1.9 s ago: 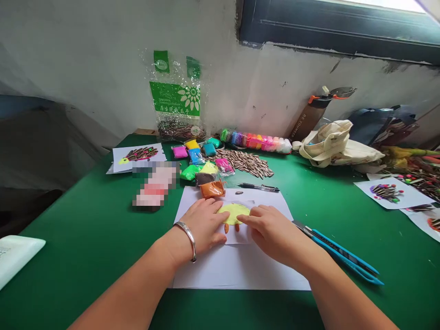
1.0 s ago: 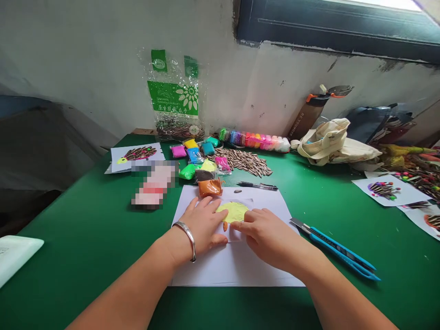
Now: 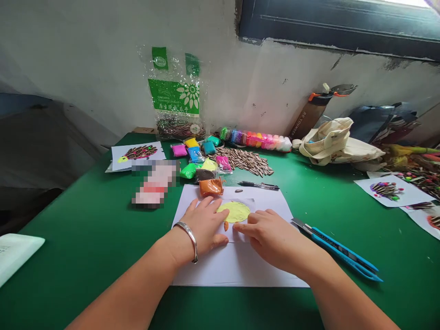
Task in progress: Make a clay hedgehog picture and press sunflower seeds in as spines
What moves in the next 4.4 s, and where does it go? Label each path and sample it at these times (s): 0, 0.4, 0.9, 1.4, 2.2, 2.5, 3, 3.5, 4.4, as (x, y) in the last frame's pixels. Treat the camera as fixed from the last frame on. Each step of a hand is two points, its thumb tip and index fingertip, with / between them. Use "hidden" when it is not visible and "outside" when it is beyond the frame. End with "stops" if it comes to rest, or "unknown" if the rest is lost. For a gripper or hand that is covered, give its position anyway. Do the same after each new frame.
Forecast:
left hand: (227, 238)/(229, 218) (226, 239)/(228, 217) (227, 239)/(229, 218) (226, 239)/(229, 218) (226, 238)/(229, 216) (226, 237)/(228, 215) (225, 237)/(229, 216) (224, 224)/(227, 217) (215, 217)/(215, 222)
right hand: (251, 232)/(241, 238) (254, 233)/(239, 237) (258, 229)/(245, 235) (255, 230)/(247, 239) (245, 235)/(230, 233) (241, 233)/(230, 235) (242, 233)/(227, 232) (243, 234)/(236, 241) (248, 194)/(239, 197)

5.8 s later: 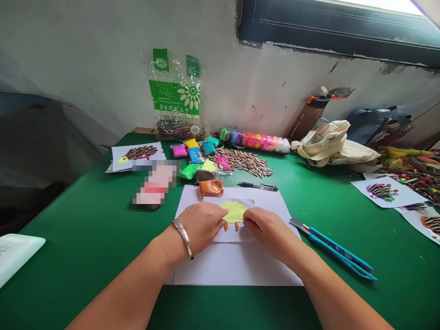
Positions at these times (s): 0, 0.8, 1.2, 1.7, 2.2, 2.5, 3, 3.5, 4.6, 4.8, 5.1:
dark striped sunflower seed: hidden (246, 224) (244, 226) (244, 227) (243, 227) (244, 227) (244, 227) (244, 227) (238, 227) stops
left hand: (223, 219)/(224, 226) (232, 235)/(234, 233) (231, 241)/(239, 229) (231, 247)/(240, 230) (228, 252)/(238, 234) (229, 256)/(239, 235) (227, 260)/(238, 239) (228, 252)/(237, 235) (228, 245)/(232, 238) stops

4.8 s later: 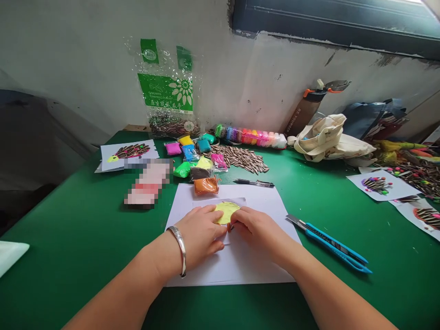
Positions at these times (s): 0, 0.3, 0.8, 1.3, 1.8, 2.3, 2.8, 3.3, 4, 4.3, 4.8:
dark striped sunflower seed: (232, 227) (232, 226) (229, 229) hidden hidden hidden hidden hidden hidden hidden (220, 232)
left hand: (223, 244)/(224, 239) (223, 244)/(225, 237) (219, 231)/(217, 234) (214, 229)/(215, 227) (215, 224)/(214, 221) stops
right hand: (239, 224)/(235, 229) (239, 223)/(236, 229) (235, 226)/(229, 233) (230, 224)/(225, 229) (228, 224)/(222, 232) (227, 228)/(220, 236) (226, 227)/(220, 234) (227, 225)/(221, 232) (229, 227)/(230, 238) (230, 229)/(231, 240) (227, 230)/(228, 239)

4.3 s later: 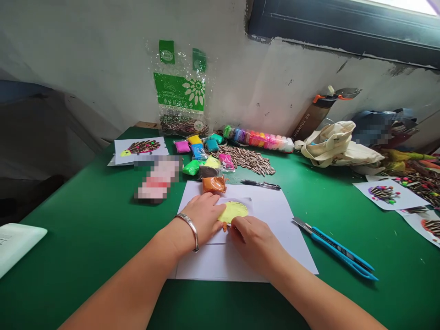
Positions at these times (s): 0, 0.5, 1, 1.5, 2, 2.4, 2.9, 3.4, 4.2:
right hand: (237, 227)/(239, 238) (234, 228)/(235, 237) (236, 231)/(236, 239) (236, 233)/(236, 240) (237, 234)/(236, 241) (237, 236)/(235, 242) (238, 234)/(238, 240) (241, 223)/(239, 231) (234, 223)/(233, 230)

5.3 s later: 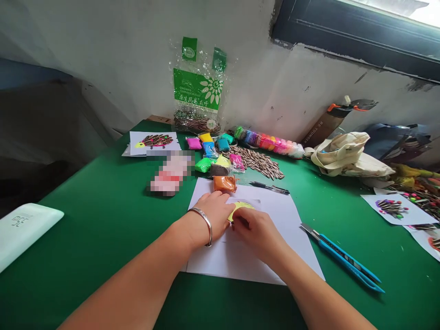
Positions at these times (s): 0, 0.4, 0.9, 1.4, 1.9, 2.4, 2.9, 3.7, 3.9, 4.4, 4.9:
dark striped sunflower seed: hidden hidden hidden (234, 228) (249, 215) (254, 213) (254, 213) (254, 213) (252, 215) (256, 211) (249, 202)
left hand: (229, 220)/(230, 217) (229, 220)/(230, 216) (229, 221)/(230, 217) (230, 220)/(231, 216) (235, 220)/(231, 216) (239, 218)/(231, 217) (241, 218)/(232, 216) (240, 221)/(237, 212) (242, 219)/(236, 213) (240, 207)/(239, 205) (245, 205)/(244, 216)
right hand: (240, 222)/(236, 228) (240, 223)/(237, 229) (242, 225)/(240, 232) (243, 227)/(241, 234) (258, 217)/(253, 221) (261, 215)/(256, 218) (262, 216)/(257, 220) (261, 215)/(258, 220) (261, 216)/(257, 222) (263, 213)/(256, 217) (260, 210)/(250, 210)

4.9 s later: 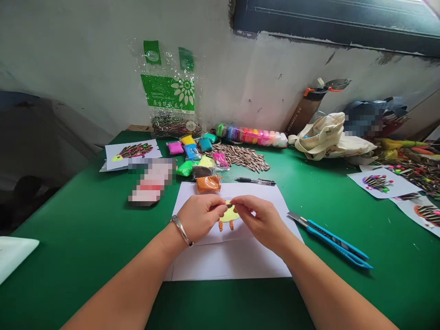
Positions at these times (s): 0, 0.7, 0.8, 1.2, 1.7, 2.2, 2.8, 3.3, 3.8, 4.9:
left hand: (225, 207)/(225, 218) (218, 205)/(219, 213) stops
right hand: (240, 209)/(230, 211) (243, 229)/(228, 228) (242, 229)/(228, 227) (242, 228)/(229, 228) (243, 227)/(231, 229) (241, 232)/(220, 228) (237, 234)/(219, 230) (234, 239)/(219, 233) (233, 236)/(217, 231) (239, 233)/(222, 229)

